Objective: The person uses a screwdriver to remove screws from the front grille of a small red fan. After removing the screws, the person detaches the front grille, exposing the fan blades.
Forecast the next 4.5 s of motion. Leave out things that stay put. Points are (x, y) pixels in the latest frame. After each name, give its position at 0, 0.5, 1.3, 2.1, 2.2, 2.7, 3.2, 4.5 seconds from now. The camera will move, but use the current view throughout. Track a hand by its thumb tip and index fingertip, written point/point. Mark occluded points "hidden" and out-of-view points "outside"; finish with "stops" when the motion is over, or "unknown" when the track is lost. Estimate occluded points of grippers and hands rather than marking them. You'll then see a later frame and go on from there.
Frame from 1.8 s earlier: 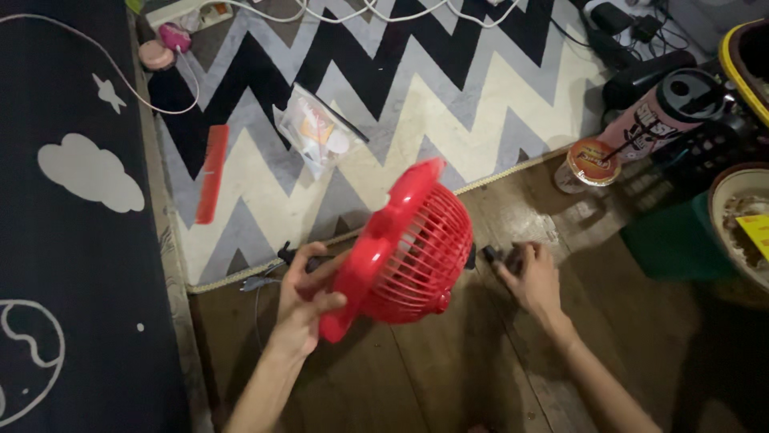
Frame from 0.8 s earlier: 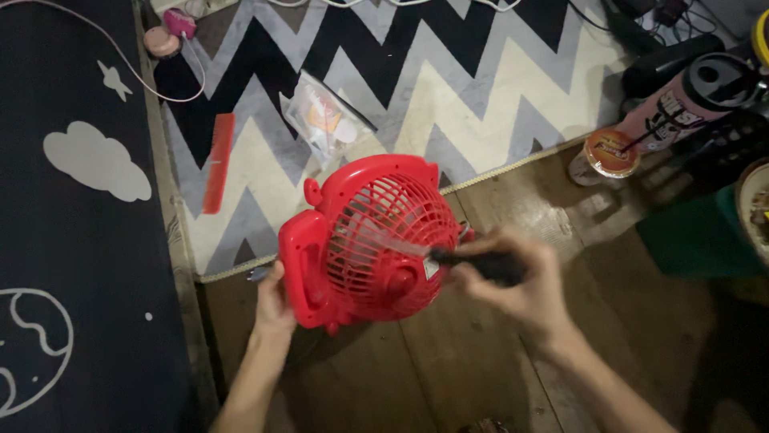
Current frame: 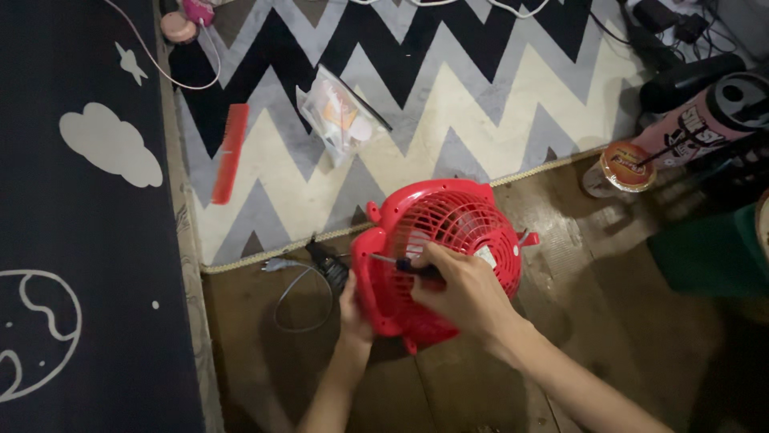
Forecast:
red fan body with clear blades: (447, 255) (445, 256) (445, 254) (446, 255) (446, 254) (447, 256) (448, 256) (438, 269)
black-handled screwdriver: (408, 266) (397, 264) (377, 253) (379, 253) (388, 250) (377, 254) (373, 252) (388, 251)
left hand: (350, 273)/(377, 259) (353, 272)/(376, 259) (356, 272)/(378, 258) (356, 271)/(380, 258) (357, 270)/(382, 258) (357, 271)/(382, 258) (357, 272)/(382, 258) (358, 278)/(373, 239)
right hand: (418, 285)/(422, 264) (405, 283)/(400, 257) (376, 251)/(390, 236) (372, 257)/(382, 233) (375, 250)/(391, 229) (372, 247)/(387, 230) (371, 247)/(380, 232) (382, 238)/(402, 229)

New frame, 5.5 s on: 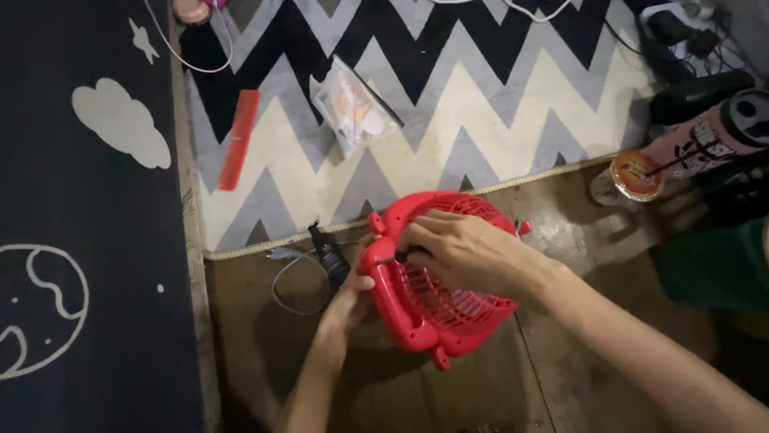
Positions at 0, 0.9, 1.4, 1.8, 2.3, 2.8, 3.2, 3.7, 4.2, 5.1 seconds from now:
red fan body with clear blades: (442, 274) (470, 273) (467, 272) (471, 273) (478, 272) (473, 272) (473, 273) (469, 272) stops
black-handled screwdriver: (402, 256) (460, 244) (472, 235) (471, 236) (483, 232) (477, 226) stops
left hand: (371, 282)/(377, 232) (405, 272)/(408, 214) (402, 270)/(403, 215) (406, 274)/(410, 215) (411, 271)/(415, 214) (408, 269)/(410, 213) (407, 271)/(410, 214) (406, 268)/(406, 214) stops
right hand: (411, 262)/(404, 241) (447, 261)/(458, 217) (455, 238)/(470, 214) (471, 249)/(478, 238) (475, 227)/(480, 202) (480, 227)/(487, 203) (469, 221)/(474, 197) (470, 233)/(474, 211) (466, 228)/(481, 198) (472, 216)/(480, 188)

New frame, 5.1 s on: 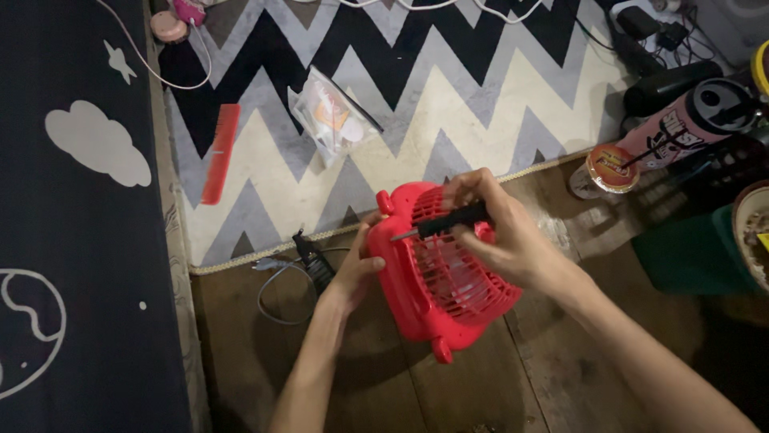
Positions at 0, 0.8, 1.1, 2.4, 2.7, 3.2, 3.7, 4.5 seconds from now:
red fan body with clear blades: (447, 268) (451, 268) (451, 270) (453, 260) (471, 252) (484, 233) (517, 222) (523, 215)
red front fan grille: hidden hidden hidden (410, 276) (420, 268) (423, 270) (409, 266) (405, 260)
black-handled screwdriver: (442, 224) (449, 224) (447, 224) (494, 198) (434, 275) (489, 250) (590, 198) (603, 186)
left hand: (384, 266)/(386, 213) (387, 265)/(389, 214) (388, 267)/(388, 216) (384, 259)/(383, 212) (398, 259)/(394, 212) (364, 269)/(375, 221) (325, 267)/(348, 251) (339, 252)/(320, 234)
right hand: (442, 212)/(449, 185) (460, 204)/(463, 196) (450, 206)/(454, 197) (478, 222)/(469, 206) (405, 285)/(430, 280) (457, 256)/(463, 249) (548, 207)/(555, 197) (563, 183)/(563, 185)

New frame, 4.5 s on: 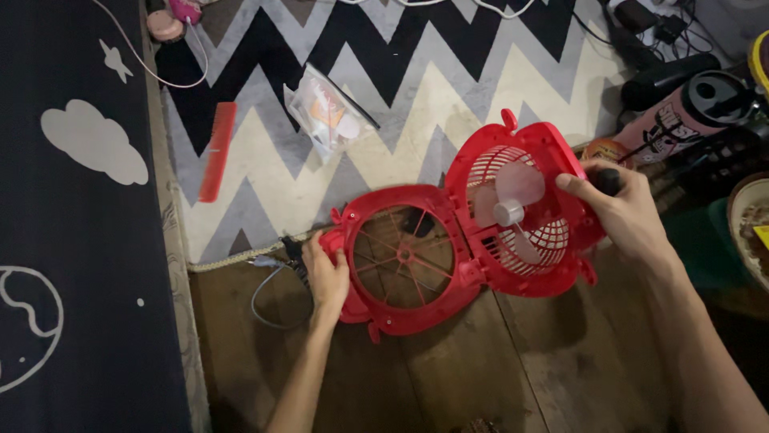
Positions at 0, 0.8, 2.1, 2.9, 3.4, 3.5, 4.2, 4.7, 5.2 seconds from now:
red fan body with clear blades: (524, 210) (495, 224) (431, 253) (480, 261) (518, 269) (510, 257) (463, 257) (462, 233) (440, 255)
red front fan grille: (405, 256) (385, 209) stops
black-handled screwdriver: (604, 182) (501, 244) (524, 270) (558, 299) (571, 312) (556, 310) (552, 265) (558, 233) (540, 265)
left hand: (338, 249)/(319, 231) (400, 222)/(406, 199) (357, 225)/(357, 215) (421, 259)/(416, 221) (428, 265)/(436, 240) (416, 253)/(431, 229) (350, 253)/(364, 232) (363, 231)/(351, 208) (352, 263)/(340, 233)
right hand: (565, 179)/(564, 180) (468, 242)/(473, 225) (514, 215)/(505, 252) (549, 253)/(538, 263) (578, 250)/(560, 249) (577, 246)/(559, 239) (555, 242)/(540, 245) (557, 206)/(534, 217) (532, 237)/(517, 238)

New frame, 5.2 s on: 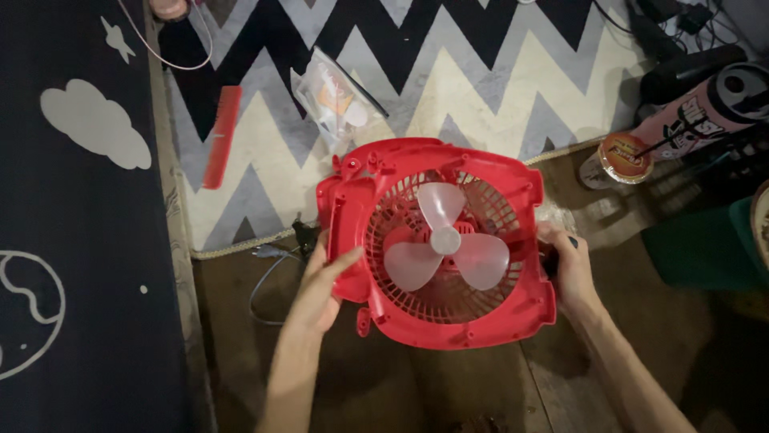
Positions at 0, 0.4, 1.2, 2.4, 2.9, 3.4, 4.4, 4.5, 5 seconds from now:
red fan body with clear blades: (447, 247) (441, 253) (433, 257) (496, 242) (511, 240) (527, 224) (527, 218) (527, 218) (532, 229)
black-handled screwdriver: (552, 260) (539, 258) (535, 256) (585, 243) (601, 252) hidden hidden hidden hidden
left hand: (357, 252)/(345, 221) (369, 261)/(350, 229) (361, 270)/(344, 245) (428, 235)/(419, 208) (394, 263)/(395, 254) (379, 333)/(378, 320) (396, 318)/(399, 314) (399, 317)/(401, 310) (289, 185)/(283, 180)
right hand: (544, 230)/(529, 231) (549, 208)/(527, 235) (525, 207)/(513, 231) (563, 223)/(554, 237) (580, 236)/(578, 249) stops

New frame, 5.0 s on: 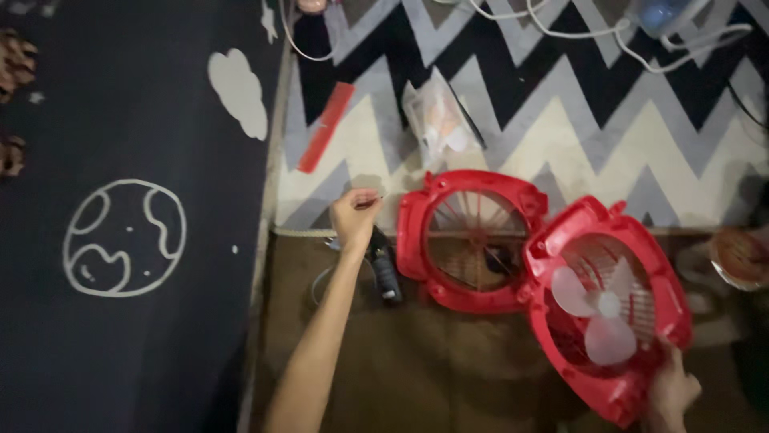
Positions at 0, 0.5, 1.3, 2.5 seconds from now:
red fan body with clear blades: (607, 308) (608, 313) (563, 349) (493, 344)
red front fan grille: (477, 239) (477, 239) (475, 235) (448, 207)
left hand: (379, 199)/(375, 192) (375, 199)/(372, 184) (444, 304)/(461, 283) (401, 255)/(424, 239)
right hand: (666, 334)/(658, 346) (671, 340)/(659, 344) (654, 343)/(637, 347) (568, 301)/(567, 321)

